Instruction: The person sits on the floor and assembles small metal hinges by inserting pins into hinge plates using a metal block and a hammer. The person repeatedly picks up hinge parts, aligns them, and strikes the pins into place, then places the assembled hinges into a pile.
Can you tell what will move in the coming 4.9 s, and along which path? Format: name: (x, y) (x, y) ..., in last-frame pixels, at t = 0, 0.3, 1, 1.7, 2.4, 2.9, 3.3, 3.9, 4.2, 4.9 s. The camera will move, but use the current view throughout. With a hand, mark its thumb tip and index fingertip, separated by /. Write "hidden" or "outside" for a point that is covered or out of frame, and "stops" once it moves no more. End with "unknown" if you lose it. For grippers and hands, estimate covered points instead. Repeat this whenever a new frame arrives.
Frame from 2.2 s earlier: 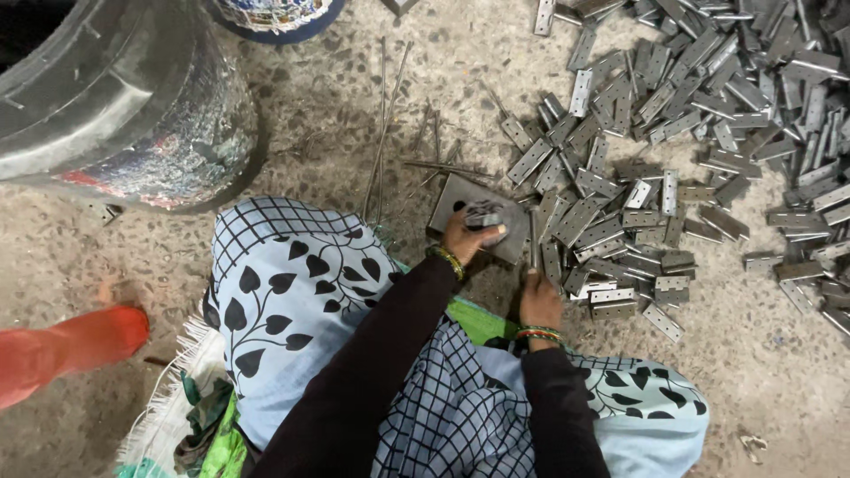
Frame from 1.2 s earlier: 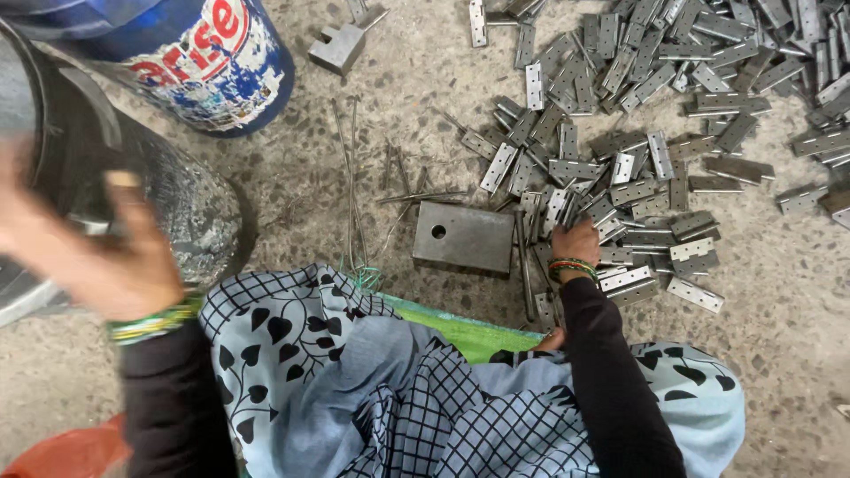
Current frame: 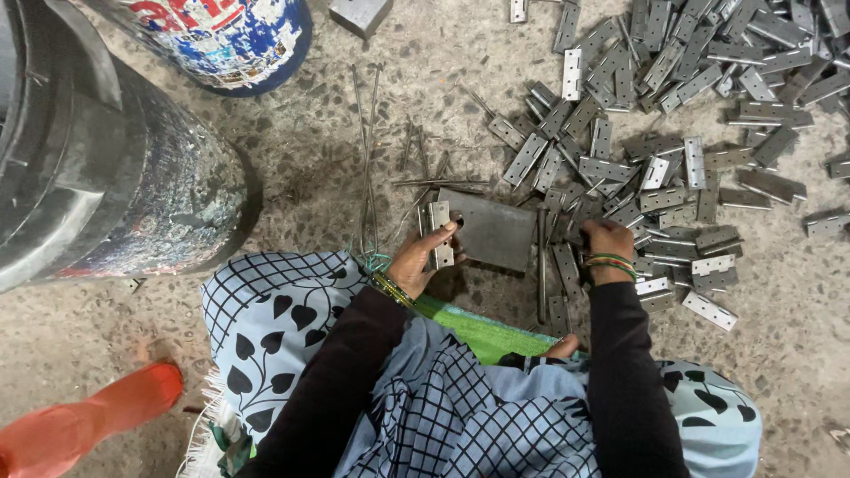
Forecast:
bunch of steel hinges: (437, 234) (440, 234) (444, 238) (456, 239) (453, 246) (448, 249) (450, 250) (445, 245) (446, 246) (449, 255)
steel hinge: (584, 220) (597, 181) (470, 255) (478, 239) (483, 237) hidden hidden hidden hidden hidden
steel hinge: hidden hidden hidden hidden hidden hidden (580, 212) (579, 208) (594, 200) (527, 232)
left hand: (451, 228)/(459, 223) (458, 229)/(453, 220) (469, 249)/(454, 246) (474, 248)/(466, 242) (473, 245)/(465, 243) (461, 230)/(468, 234) (461, 229)/(465, 232) (456, 225)/(461, 228) (460, 225)/(463, 227) (469, 233)/(464, 236)
right hand: (584, 217)/(597, 218) (591, 214)/(608, 185) (470, 269)/(482, 252) (484, 261)/(487, 256) (501, 249)/(501, 256) (515, 231)/(520, 225) (559, 220)/(581, 220) (578, 223)/(592, 225) (609, 204)/(601, 201) (528, 243)/(523, 246)

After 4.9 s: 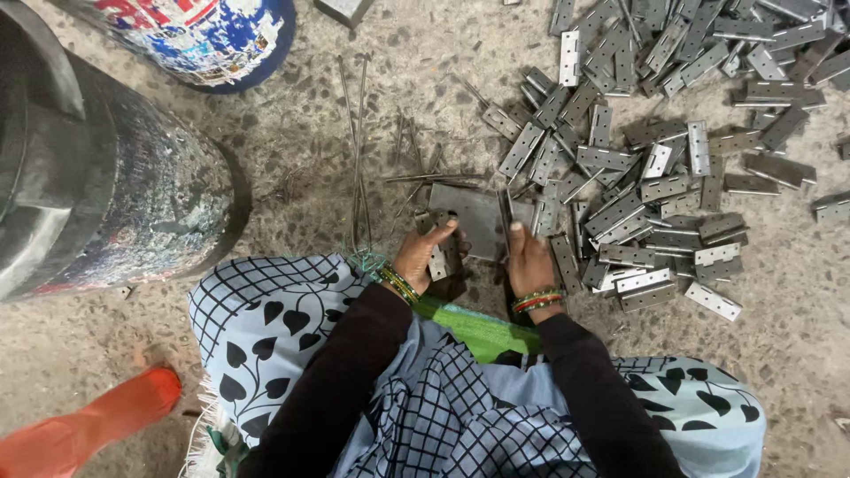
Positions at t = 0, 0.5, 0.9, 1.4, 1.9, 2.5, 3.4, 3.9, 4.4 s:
bunch of steel hinges: (436, 247) (438, 240) (443, 235) (437, 234) (439, 238) (441, 228) (446, 228) (428, 207) (433, 196)
steel hinge: (515, 219) (464, 238) hidden hidden hidden hidden hidden hidden hidden
steel hinge: hidden hidden hidden (575, 202) (505, 221) (462, 226) (478, 223) hidden hidden
left hand: (452, 224)/(451, 226) (457, 232)/(452, 226) (453, 221)/(456, 221) (457, 223)/(455, 218) (456, 224)/(449, 226) (462, 229)/(459, 234) (453, 223)/(437, 219) (443, 209)/(445, 210) (452, 199)/(450, 201)
right hand: (516, 231)/(513, 233) (486, 242)/(490, 239) (507, 225)/(513, 219) (562, 203)/(581, 206) (508, 231)/(507, 209) (466, 249)/(472, 239) (492, 231)/(492, 226) (531, 239)/(548, 235) (572, 213)/(585, 205)

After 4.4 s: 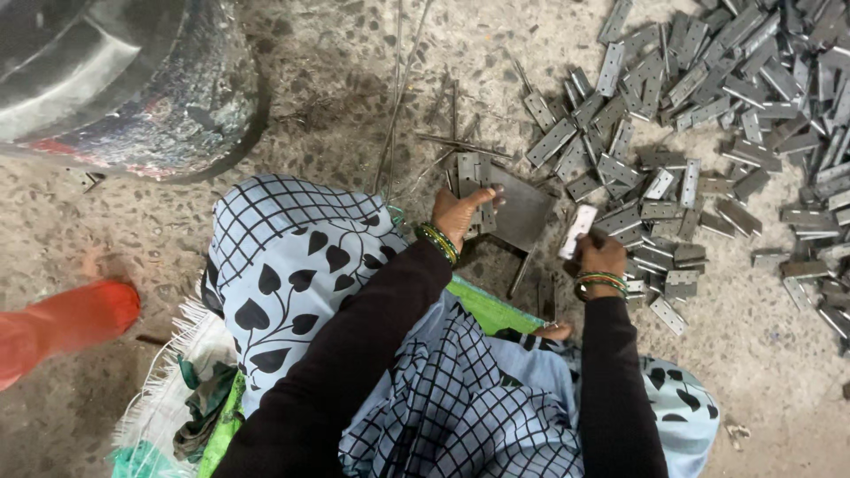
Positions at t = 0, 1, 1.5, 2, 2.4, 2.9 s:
bunch of steel hinges: (473, 189) (485, 193) (494, 199) (498, 202) (495, 182) (491, 183)
steel hinge: (578, 232) (534, 237) (526, 223) (537, 222) (514, 184) (509, 183)
steel hinge: hidden hidden hidden (588, 217) (588, 217) (582, 260)
left hand: (494, 194)/(486, 196) (508, 201)/(483, 192) (521, 212)/(492, 198) (524, 207)/(487, 201) (516, 188)/(497, 186) (509, 183)/(507, 175)
right hand: (587, 231)/(598, 226) (539, 239)/(548, 237) (533, 234)/(541, 223) (556, 220)/(553, 212) (561, 244)/(566, 238) (581, 254)/(609, 245)

